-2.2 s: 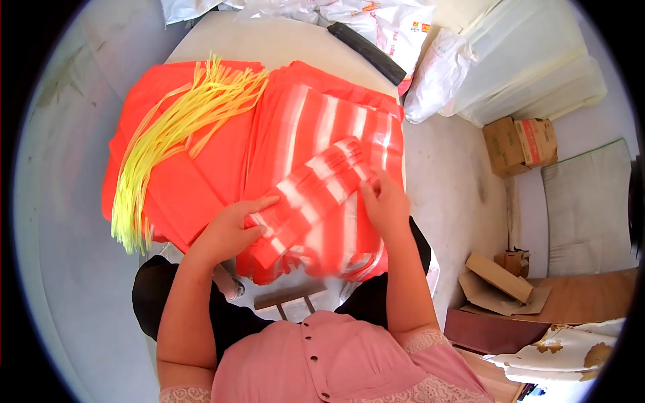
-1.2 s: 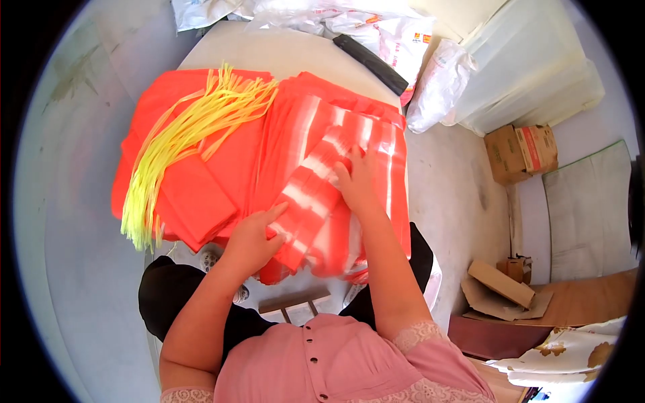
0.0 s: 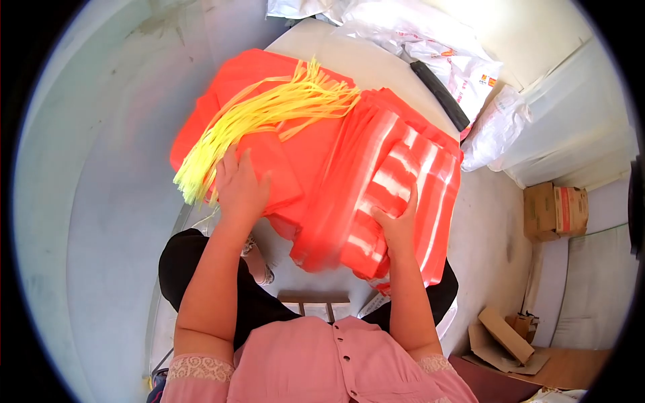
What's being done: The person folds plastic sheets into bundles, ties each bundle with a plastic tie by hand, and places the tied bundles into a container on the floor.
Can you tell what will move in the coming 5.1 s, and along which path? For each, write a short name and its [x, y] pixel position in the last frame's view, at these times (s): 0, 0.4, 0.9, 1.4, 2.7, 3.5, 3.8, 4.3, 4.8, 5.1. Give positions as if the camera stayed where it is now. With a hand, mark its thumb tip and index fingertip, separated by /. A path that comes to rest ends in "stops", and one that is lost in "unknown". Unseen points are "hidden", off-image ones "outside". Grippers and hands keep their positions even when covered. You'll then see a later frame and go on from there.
folded red-and-white striped plastic bundle: [383, 201] [388, 199] [388, 202] [393, 209] [367, 206] [364, 211] [359, 211] [359, 211] [363, 218] [366, 213]
single yellow plastic tie: hidden hidden [258, 135] [321, 176] [333, 180] [396, 202] [359, 181] [372, 180] [365, 182] [369, 194]
bunch of yellow plastic ties: [252, 113] [256, 114] [258, 124] [270, 123] stops
left hand: [265, 174]/[247, 149] [221, 155]/[200, 137] [266, 175]/[262, 157] [301, 176]/[330, 199] [359, 220]/[349, 192] [344, 228]/[352, 192] [342, 207]/[343, 186] [337, 176]/[344, 170] [359, 196]/[372, 192] [365, 197]/[375, 185]
right hand: [375, 210]/[413, 182] [376, 210]/[412, 185] [375, 208]/[412, 184] [395, 209]/[418, 191] [388, 219]/[396, 196] [403, 208]/[386, 201] [365, 210]/[362, 194] [375, 204]/[374, 193] [368, 202]/[368, 192] [365, 200]/[362, 197]

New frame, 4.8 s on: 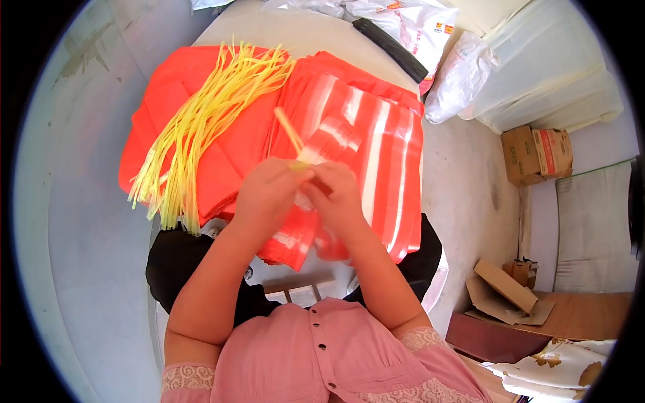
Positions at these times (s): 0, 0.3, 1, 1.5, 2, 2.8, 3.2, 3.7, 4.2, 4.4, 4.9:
folded red-and-white striped plastic bundle: [305, 201] [309, 195] [313, 190] [313, 188] [309, 191] [305, 189] [303, 190] [294, 202] [302, 202] stops
single yellow plastic tie: [299, 161] [308, 173] [316, 177] [314, 173] [309, 180] [306, 180] [296, 178] [299, 179] [313, 182] [300, 173] [303, 170]
left hand: [293, 179]/[307, 171] [301, 178]/[310, 163] [305, 180]/[302, 176] [306, 173]/[305, 169] [296, 172]/[277, 173] [295, 174]/[271, 177] [288, 171]/[274, 175] [291, 177]/[299, 170] [299, 191]/[300, 178] [300, 184]/[294, 183] [299, 182]/[293, 184]
right hand: [310, 182]/[307, 171] [307, 180]/[303, 177] [327, 179]/[320, 169] [318, 176]/[317, 170] [327, 189]/[326, 172] [316, 178]/[320, 181] [307, 174]/[308, 186] [297, 187]/[303, 183] [302, 184]/[303, 186] [303, 186]/[304, 182] [305, 187]/[300, 170]

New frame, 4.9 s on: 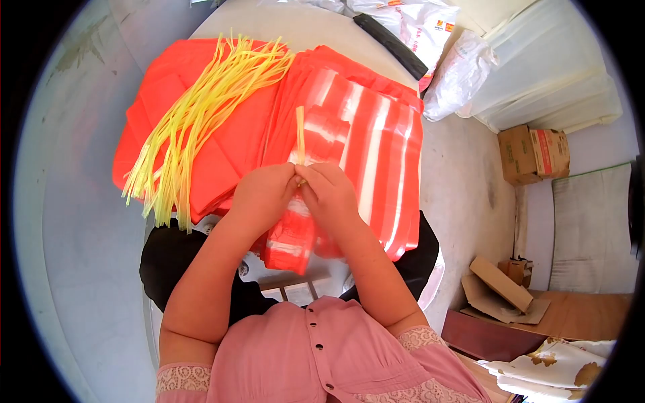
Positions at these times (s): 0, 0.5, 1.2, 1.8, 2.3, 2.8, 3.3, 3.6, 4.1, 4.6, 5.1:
folded red-and-white striped plastic bundle: [299, 199] [298, 197] [297, 197] [299, 190] [306, 190] [288, 193] [323, 206] [343, 211] [373, 238] [388, 227] [383, 224]
single yellow plastic tie: [301, 166] [301, 178] [300, 184] [296, 182] [302, 185] [288, 187] [326, 199] [344, 206] [368, 241] [389, 226] [383, 222]
left hand: [297, 178]/[291, 180] [294, 180]/[291, 182] [292, 176]/[290, 180] [283, 165]/[273, 175] [284, 176]/[279, 173] [279, 181]/[287, 174] [314, 193]/[321, 186] [335, 198]/[338, 195] [365, 241]/[362, 232] [365, 265]/[364, 255] [365, 266]/[364, 255]
right hand: [303, 183]/[298, 166] [305, 184]/[304, 174] [306, 187]/[298, 177] [310, 195]/[310, 193] [328, 202]/[340, 174] [322, 191]/[342, 151] [340, 207]/[362, 171] [359, 214]/[372, 181] [383, 236]/[388, 212] [418, 223]/[431, 204] [397, 232]/[401, 220]

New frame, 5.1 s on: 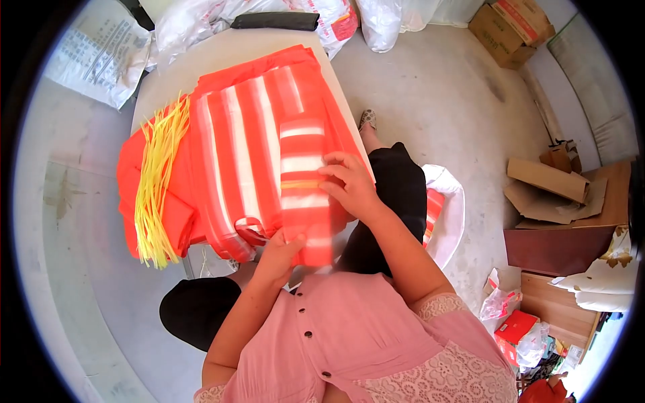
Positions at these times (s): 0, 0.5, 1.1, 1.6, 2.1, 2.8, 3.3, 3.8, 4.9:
folded red-and-white striped plastic bundle: [304, 186] [303, 186] [302, 186] [301, 191] [301, 186] [343, 200] [449, 205] [425, 226] [425, 224]
single yellow plastic tie: [302, 184] [302, 182] [297, 181] [330, 168] [300, 183] [340, 192] [450, 200] [426, 224] [424, 226]
left hand: [303, 234]/[308, 223] [301, 233]/[307, 222] [298, 233]/[304, 222] [302, 244]/[303, 228] [300, 244]/[301, 230] [354, 260]/[353, 239] [380, 263]/[379, 253] [377, 246]/[374, 242] [374, 242]/[374, 240]
right hand: [323, 186]/[321, 173] [331, 178]/[325, 170] [332, 182]/[315, 173] [275, 205]/[274, 164] [280, 151]/[283, 128] [347, 218]/[350, 178] [450, 216]/[457, 199] [423, 236]/[433, 223] [414, 250]/[413, 235]

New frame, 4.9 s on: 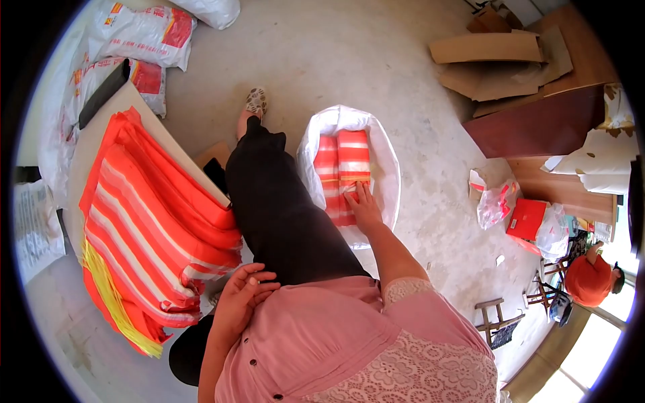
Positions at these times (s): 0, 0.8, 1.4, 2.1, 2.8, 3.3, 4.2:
single yellow plastic tie: [354, 178] [354, 179] [353, 176] [349, 164] hidden hidden hidden
left hand: [253, 275]/[261, 266] [250, 273]/[259, 264] [248, 270]/[255, 262] [226, 283]/[231, 267] [153, 285]/[132, 270] [143, 272]/[121, 260] [142, 270]/[120, 259]
right hand: [356, 210]/[346, 194] [358, 219]/[355, 218] [348, 197]/[344, 165] [350, 186]/[351, 163] [220, 159]/[191, 133] [151, 241]/[131, 225] [146, 244]/[127, 220]

